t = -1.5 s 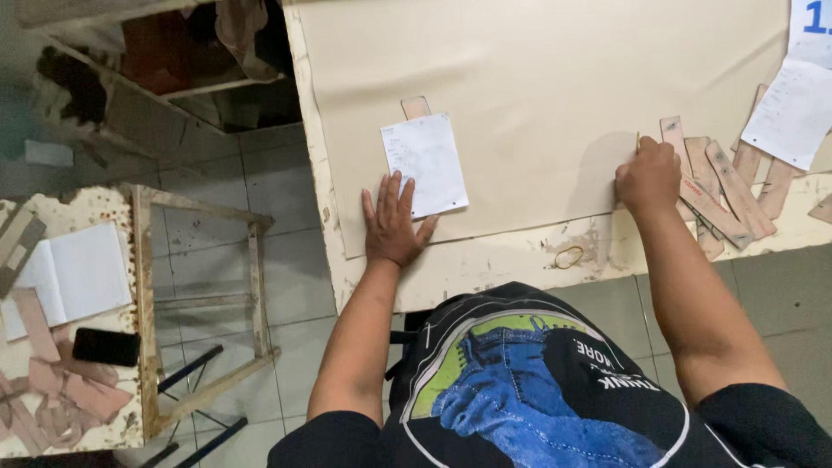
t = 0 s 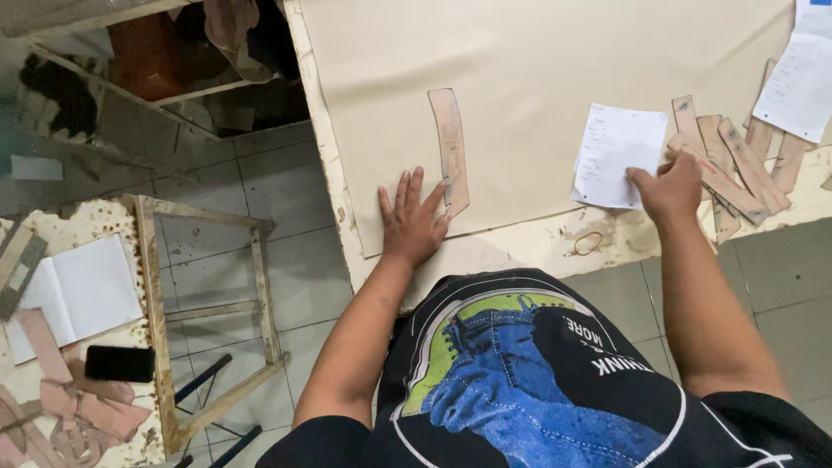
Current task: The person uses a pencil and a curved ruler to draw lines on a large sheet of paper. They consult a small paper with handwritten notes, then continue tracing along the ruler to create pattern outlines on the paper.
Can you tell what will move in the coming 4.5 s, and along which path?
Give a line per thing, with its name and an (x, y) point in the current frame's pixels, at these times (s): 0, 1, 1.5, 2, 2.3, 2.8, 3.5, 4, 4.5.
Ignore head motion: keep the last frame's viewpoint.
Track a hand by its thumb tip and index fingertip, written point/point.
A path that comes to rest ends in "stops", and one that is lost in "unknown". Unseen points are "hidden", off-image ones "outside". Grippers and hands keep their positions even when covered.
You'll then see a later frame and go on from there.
curved notched cardboard ruler: (450, 151) (461, 149) (487, 163) (457, 165) (453, 163) (380, 110) (384, 138) (380, 139) (383, 147)
thin yellow pencil: (673, 152) (488, 140) (510, 142) (484, 153) (481, 150) (476, 146) (463, 197) stops
large cream sheet: (553, 101) (553, 101) (547, 116) (540, 119) (543, 121) (516, 131) stops
left hand: (445, 219)/(442, 181) (445, 234)/(422, 192) (391, 225)/(345, 207) (385, 227)/(349, 211) (385, 233)/(343, 215) (414, 208)/(410, 184) (437, 222)/(434, 180) (434, 219)/(428, 176) (423, 213)/(429, 174)
right hand: (628, 169)/(669, 154) (475, 154)/(483, 152) (493, 151)/(497, 137) (467, 161)/(485, 150) (466, 189)/(489, 155) (471, 155)/(472, 147) (457, 208)/(456, 179) stops

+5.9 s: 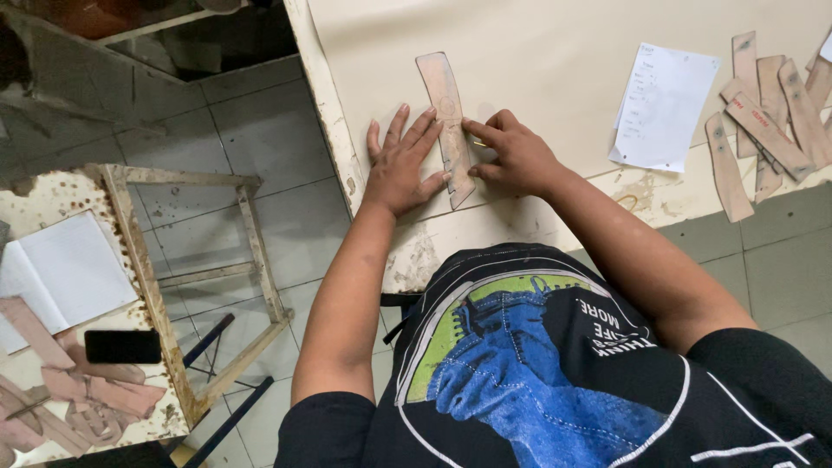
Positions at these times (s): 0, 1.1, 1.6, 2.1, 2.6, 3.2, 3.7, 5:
curved notched cardboard ruler: (449, 127) (446, 125) (446, 125) (447, 126) (447, 125) (447, 123) (447, 123) (490, 137)
thin yellow pencil: hidden (498, 159) (501, 150) (487, 99) (468, 110) (483, 184) hidden (523, 130)
left hand: (446, 180)/(440, 124) (446, 179)/(444, 131) (452, 184)/(445, 130) (453, 187)/(447, 130) (455, 187)/(448, 131) (455, 185)/(445, 128) (455, 184)/(446, 128) (455, 121)/(465, 111)
right hand: (473, 174)/(463, 122) (495, 177)/(489, 163) (496, 157)/(489, 156) (486, 101)/(481, 92) (477, 122)/(472, 114) (491, 189)/(487, 182) (476, 208)/(469, 200) (515, 145)/(507, 148)

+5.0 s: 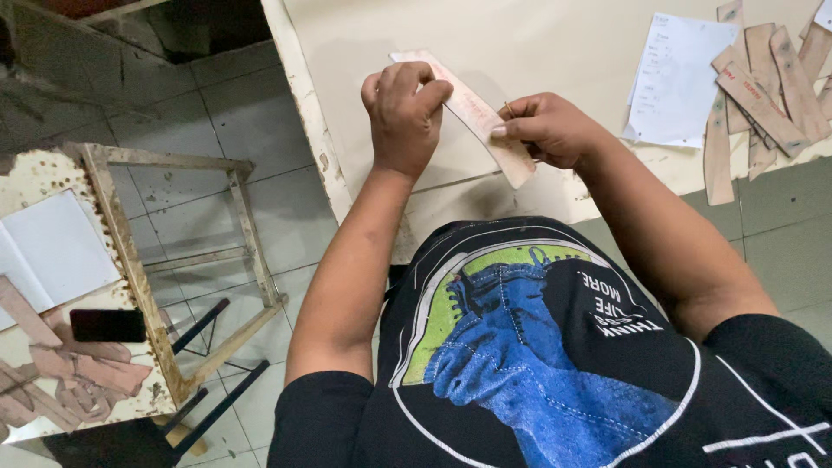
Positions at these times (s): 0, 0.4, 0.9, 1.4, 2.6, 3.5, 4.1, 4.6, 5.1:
curved notched cardboard ruler: (473, 114) (481, 93) (465, 96) (461, 96) (461, 97) (462, 97) (465, 84) (466, 77) (467, 91)
left hand: (436, 97)/(446, 86) (352, 130)/(315, 105) (445, 144)/(432, 104) (456, 145)/(446, 91) (458, 144)/(453, 102) (463, 143)/(463, 112) (486, 138)/(465, 96) (493, 141)/(481, 108) (487, 143)/(472, 103)
right hand: (500, 123)/(493, 127) (502, 120)/(512, 111) (480, 128)/(496, 120) (487, 144)/(482, 108) (487, 146)/(481, 108) (488, 145)/(482, 107) (472, 71)/(472, 66) (462, 113)/(465, 112) (461, 76)/(463, 79)

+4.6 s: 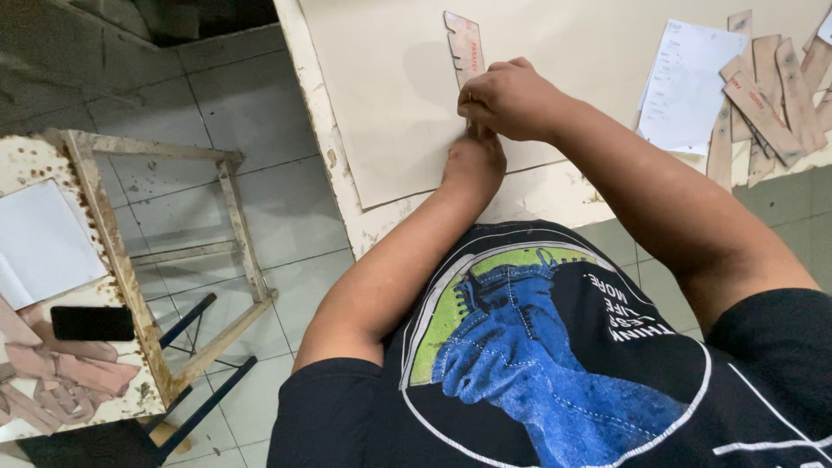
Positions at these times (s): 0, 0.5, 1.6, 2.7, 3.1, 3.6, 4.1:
curved notched cardboard ruler: (469, 75) (469, 89) (468, 79) (463, 77) (464, 79) (468, 85) (471, 102)
left hand: (495, 140)/(483, 107) (488, 143)/(474, 102) (493, 121)/(480, 106) (475, 130)/(474, 95) (473, 139)/(473, 101) (472, 124)/(474, 102) (464, 130)/(470, 98)
right hand: (466, 112)/(468, 111) (466, 74)/(467, 77) (464, 51)/(470, 52) outside (472, 14)/(475, 15) (489, 85)/(492, 84) (502, 178)/(504, 172)

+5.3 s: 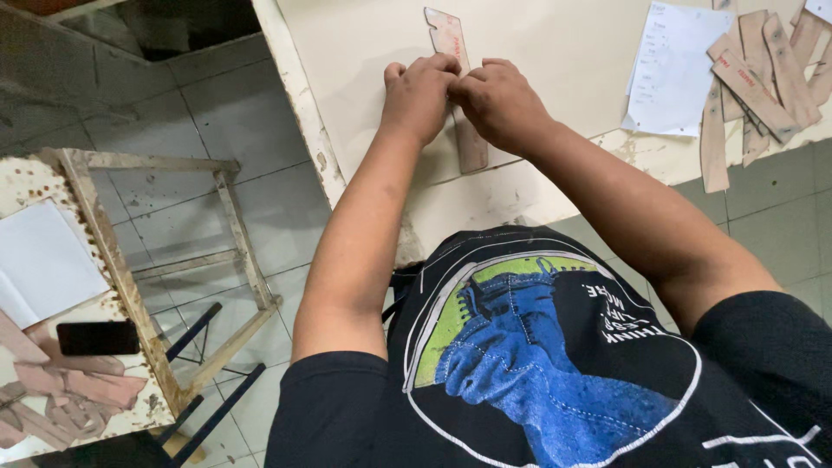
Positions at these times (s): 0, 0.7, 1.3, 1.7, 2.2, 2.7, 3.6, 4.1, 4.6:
curved notched cardboard ruler: (460, 91) (437, 76) (415, 90) (415, 94) (399, 100) (360, 101) (342, 96) (344, 104) (343, 104)
thin yellow pencil: hidden (504, 112) (513, 130) (516, 154) (517, 169) (516, 170) (439, 13) (460, 138) (449, 182)
left hand: (449, 96)/(460, 96) (475, 150)/(457, 89) (408, 162)/(378, 137) (409, 166)/(387, 149) (382, 172)/(365, 148) (361, 175)/(343, 148) (357, 178)/(338, 155) (356, 176)/(337, 152) (352, 171)/(336, 148)
right hand: (463, 96)/(453, 96) (501, 133)/(502, 106) (501, 136)/(489, 145) (502, 161)/(503, 155) (494, 168)/(503, 165) (494, 171)/(502, 168) (410, 9)/(418, 11) (437, 143)/(443, 140) (431, 187)/(437, 184)

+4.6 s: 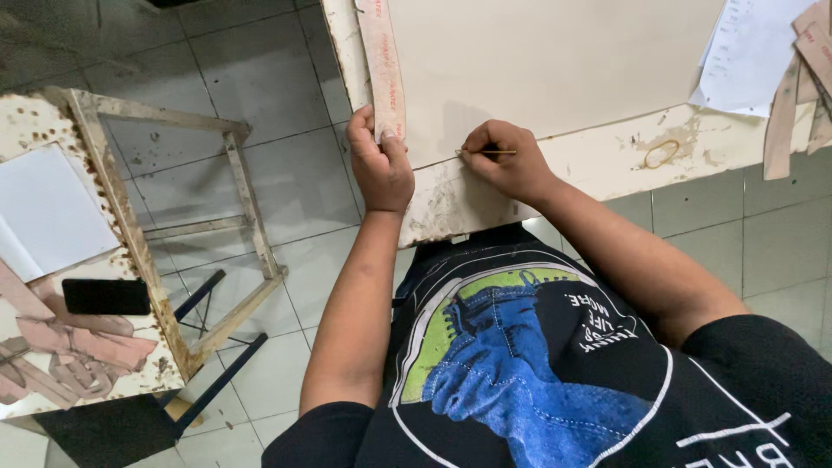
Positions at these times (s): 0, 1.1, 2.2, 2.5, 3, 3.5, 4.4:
curved notched cardboard ruler: (383, 58) (447, 65) (564, 28) (603, 12) (577, 6) outside (618, 0)
small white paper with handwritten notes: (749, 51) (749, 51) (741, 31) (718, 9) (735, 11) (756, 14) (778, 13)
thin yellow pencil: (489, 152) outside (623, 64) (671, 84) (689, 106) hidden hidden
left hand: (387, 134)/(371, 108) (418, 129)/(409, 102) (561, 107)/(546, 83) (599, 93)/(580, 67) (635, 44)/(622, 1) (675, 34)/outside (698, 25)/(693, 8)
right hand: (468, 156)/(476, 154) outside (656, 122)/(696, 64) (673, 87)/(668, 58) (663, 118)/(682, 60) (747, 4)/outside (759, 8)/outside

